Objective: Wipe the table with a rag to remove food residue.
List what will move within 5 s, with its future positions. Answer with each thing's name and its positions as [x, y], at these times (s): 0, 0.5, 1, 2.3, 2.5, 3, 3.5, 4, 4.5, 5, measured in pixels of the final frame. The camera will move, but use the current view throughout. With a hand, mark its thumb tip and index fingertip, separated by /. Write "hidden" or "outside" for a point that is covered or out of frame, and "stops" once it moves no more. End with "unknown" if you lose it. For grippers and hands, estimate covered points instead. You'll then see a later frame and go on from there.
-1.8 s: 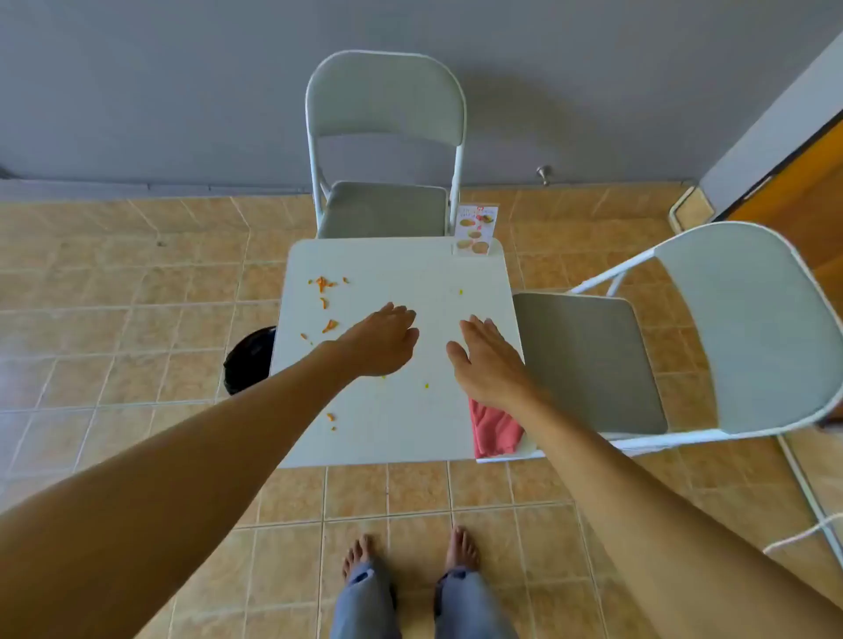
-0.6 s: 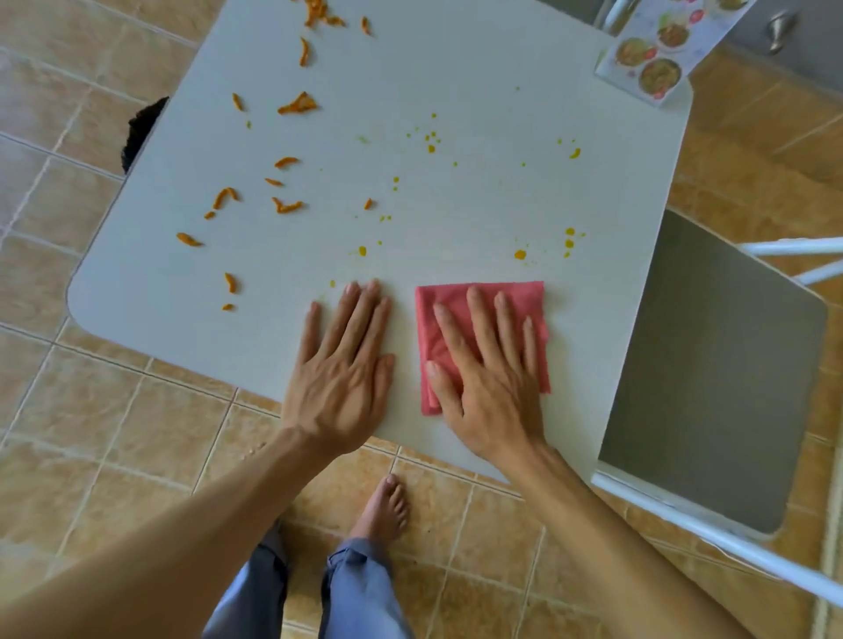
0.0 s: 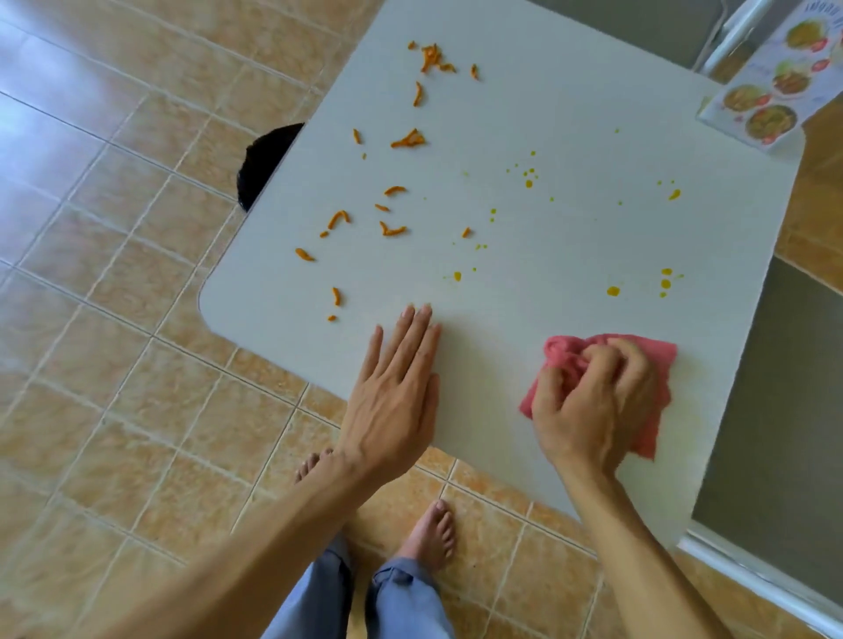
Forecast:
pink rag: [603, 391] [393, 335] [351, 275] [341, 320] [372, 259] [501, 253] [505, 249] [469, 304] [390, 216] [434, 227]
orange food scraps: [393, 171] [393, 171] [397, 155] [404, 146] [404, 146] [404, 146] [404, 146] [404, 146] [401, 141] [402, 139]
left hand: [428, 372]/[429, 321] [297, 327]/[273, 285] [313, 323]/[274, 279] [262, 291]/[235, 248] [301, 294]/[288, 247] [414, 287]/[409, 239] [393, 275]/[331, 225] [349, 272]/[312, 230] stops
right hand: [558, 364]/[583, 362] [364, 333]/[373, 301] [333, 278]/[344, 238] [333, 336]/[336, 294] [355, 264]/[370, 233] [477, 254]/[495, 229] [484, 253]/[504, 227] [454, 314]/[462, 284] [366, 260]/[376, 213] [405, 247]/[412, 219]

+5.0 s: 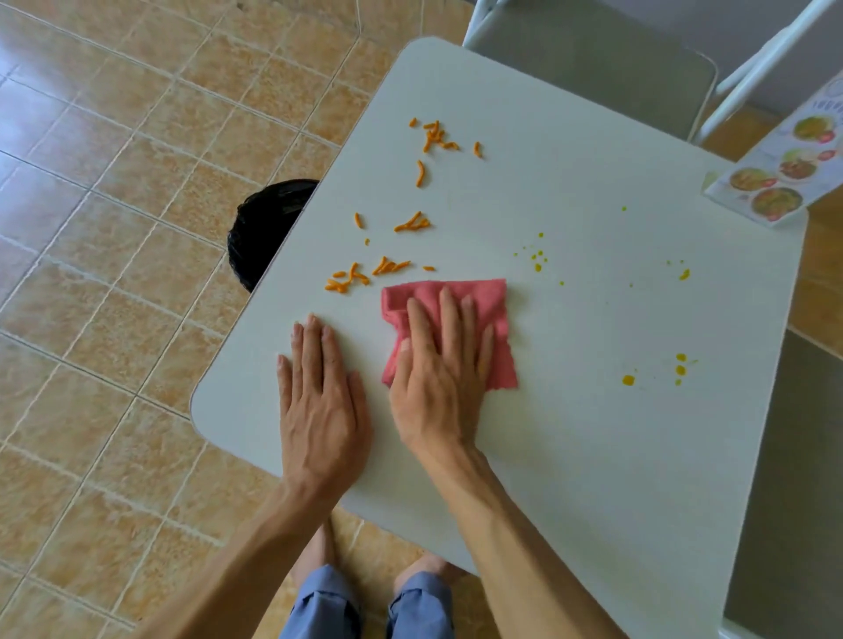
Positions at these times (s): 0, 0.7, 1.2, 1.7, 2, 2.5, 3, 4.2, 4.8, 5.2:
pink rag: [448, 333] [625, 450] [707, 397] [720, 329] [670, 303] [703, 288] [619, 281] [635, 170] [628, 156] [559, 136]
left hand: [350, 371]/[318, 327] [520, 348]/[515, 299] [554, 350]/[542, 298] [554, 350]/[539, 299] [552, 352]/[538, 300] [551, 353]/[539, 301] [499, 324]/[470, 278] [567, 240]/[543, 200] [563, 239]/[541, 199] [560, 237]/[542, 197]
right hand: [415, 342]/[420, 308] [580, 465]/[594, 414] [679, 390]/[693, 352] [702, 307]/[748, 282] [647, 303]/[652, 262] [693, 264]/[715, 242] [594, 268]/[619, 242] [626, 153]/[625, 127] [607, 140]/[624, 117] [544, 124]/[542, 97]

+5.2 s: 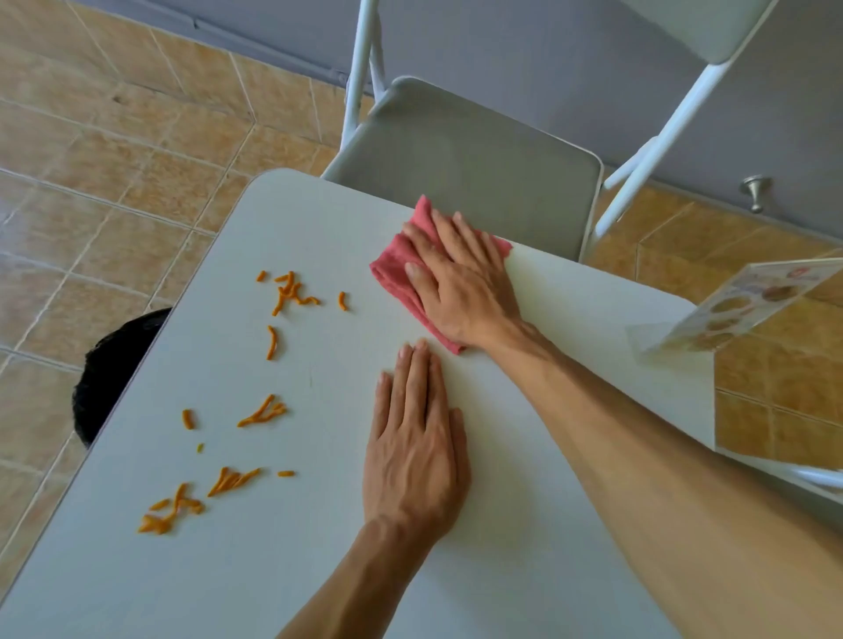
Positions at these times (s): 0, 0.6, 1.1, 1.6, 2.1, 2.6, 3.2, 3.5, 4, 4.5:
pink rag: [439, 271] [516, 390] [666, 449] [667, 354] [583, 372] [684, 446] [633, 428] [575, 408] [496, 281] [371, 265]
acrylic menu stand: [731, 311] [731, 311] [748, 308] [651, 232] [609, 208] [681, 276] [681, 298] [674, 322] stops
left hand: [447, 407]/[422, 355] [425, 411]/[402, 360] [714, 348]/[698, 297] [627, 268]/[639, 254] [600, 248]/[610, 235] [689, 291]/[691, 289] [674, 307]/[666, 296] [499, 346]/[504, 328] [415, 409]/[390, 361] [413, 408]/[389, 358]
right hand: [416, 265]/[416, 227] [495, 380]/[494, 335] [674, 431]/[701, 411] [653, 328]/[682, 310] [568, 369]/[549, 335] [677, 429]/[665, 393] [624, 428]/[620, 385] [546, 411]/[534, 372] [462, 279]/[475, 245] [344, 266]/[324, 219]

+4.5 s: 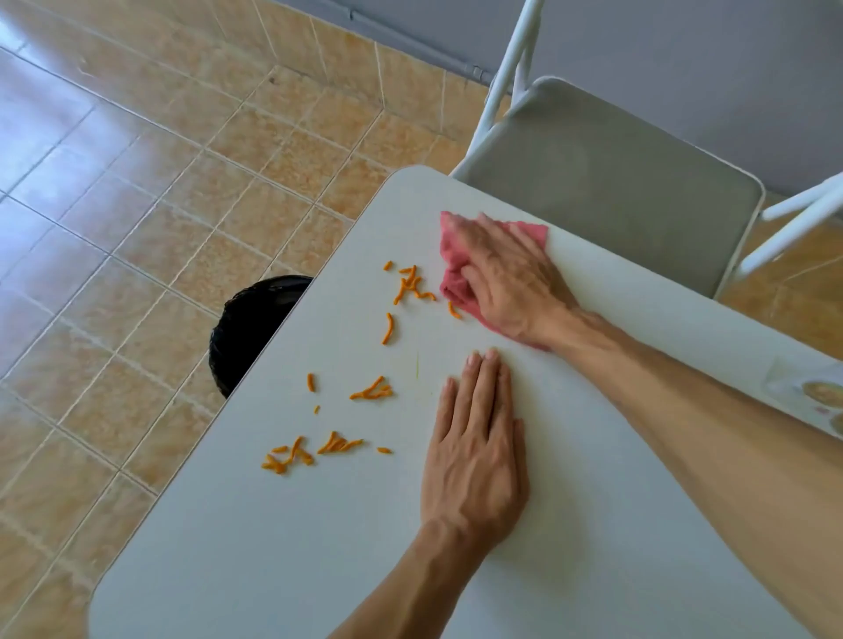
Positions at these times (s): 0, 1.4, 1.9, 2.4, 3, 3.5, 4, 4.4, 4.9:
pink rag: [491, 270] [470, 227] [469, 245] [450, 300] [448, 347] [454, 378] [412, 409] [412, 550] [388, 536]
orange food scraps: [366, 387] [360, 382] [360, 382] [361, 386] [355, 393] [350, 390] [344, 389] stops
left hand: [510, 419]/[494, 364] [477, 436]/[456, 381] [477, 435]/[457, 380] [469, 441]/[456, 384] [348, 549]/[325, 493] [335, 536]/[297, 487] [314, 546]/[284, 495] [222, 543]/[187, 495] [217, 548]/[190, 496]
right hand: [466, 268]/[454, 220] [445, 220]/[441, 197] [450, 230]/[428, 209] [429, 306]/[407, 278] [411, 354]/[419, 315] [407, 396]/[432, 350] [380, 420]/[408, 379] [363, 567]/[417, 525] [337, 551]/[385, 515]

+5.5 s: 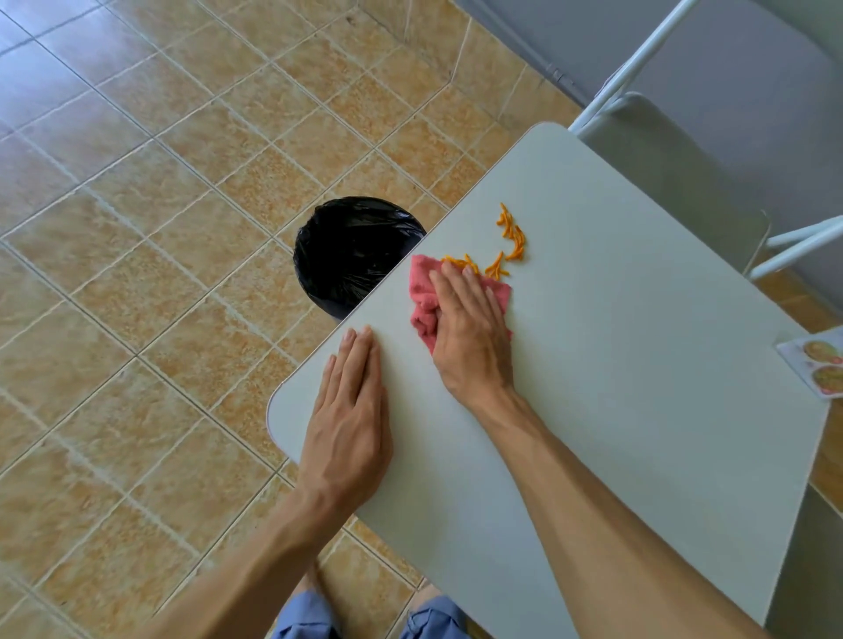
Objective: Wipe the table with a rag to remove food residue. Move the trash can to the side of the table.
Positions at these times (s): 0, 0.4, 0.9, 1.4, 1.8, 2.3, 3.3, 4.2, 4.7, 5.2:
pink rag: [457, 306] [439, 375] [447, 386] [516, 363] [558, 352] [562, 371] stops
black lined trash can: [354, 252] [354, 252] [354, 252] [354, 252] [354, 252] [354, 252] [359, 251] [319, 213] [281, 134] [290, 143]
left hand: [374, 387]/[365, 339] [375, 393]/[371, 339] [380, 392]/[366, 341] [381, 389]/[366, 340] [399, 378]/[390, 332] [322, 239]/[341, 189] [308, 230]/[332, 205] [260, 201]/[280, 138] [202, 112]/[219, 15] [223, 114]/[238, 24]
right hand: [431, 300]/[440, 274] [407, 377]/[419, 337] [426, 388]/[433, 348] [499, 363]/[524, 332] [543, 349]/[564, 328] [383, 250]/[402, 195] [380, 288]/[413, 272] [353, 281]/[396, 246] [330, 225]/[392, 175] [333, 230]/[396, 178]

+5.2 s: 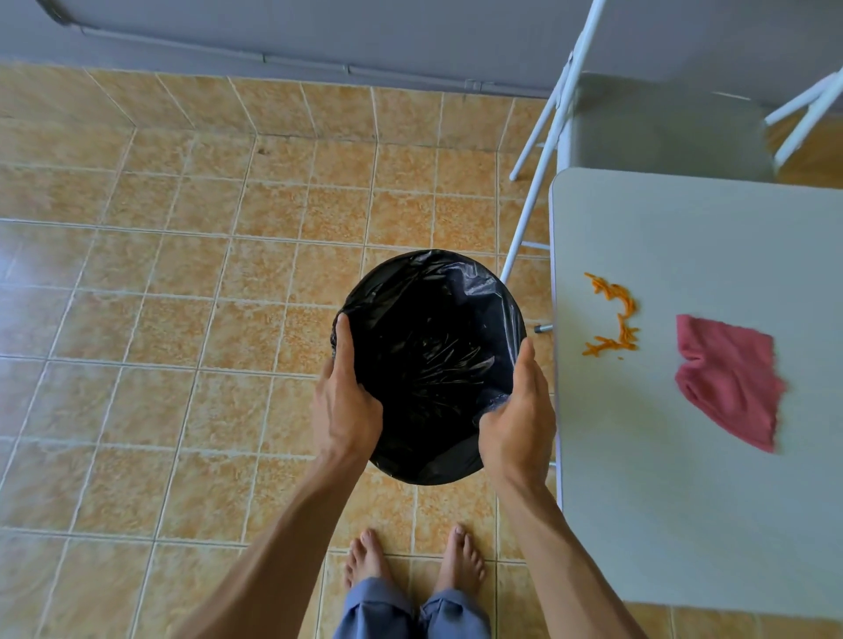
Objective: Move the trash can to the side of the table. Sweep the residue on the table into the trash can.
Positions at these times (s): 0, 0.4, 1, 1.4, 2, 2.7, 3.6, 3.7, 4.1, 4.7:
pink rag: [730, 377] [730, 377] [730, 377] [717, 370] [723, 336] [571, 313] [573, 358] [543, 357] [617, 277] [627, 327]
black lined trash can: [429, 365] [442, 362] [444, 374] [480, 363] [509, 364] [513, 359] [516, 374] stops
orange food scraps: [619, 319] [619, 319] [619, 319] [619, 319] [619, 319] [548, 336] [536, 375] [523, 384] [518, 377] [518, 373]
left hand: [364, 379]/[336, 310] [355, 387]/[346, 306] [367, 394]/[368, 317] [414, 388]/[411, 315] [445, 391]/[441, 316] [456, 392]/[445, 320] [460, 407]/[446, 339] [463, 407]/[448, 339] [456, 407]/[441, 340] [454, 401]/[439, 334]
right hand: [509, 406]/[533, 337] [527, 407]/[552, 343] [613, 378]/[619, 338] [699, 357]/[713, 327] [716, 341]/[729, 319] [582, 329]/[568, 298] [570, 371]/[568, 348] [544, 367]/[535, 343] [614, 290]/[615, 268] [634, 343]/[628, 317]

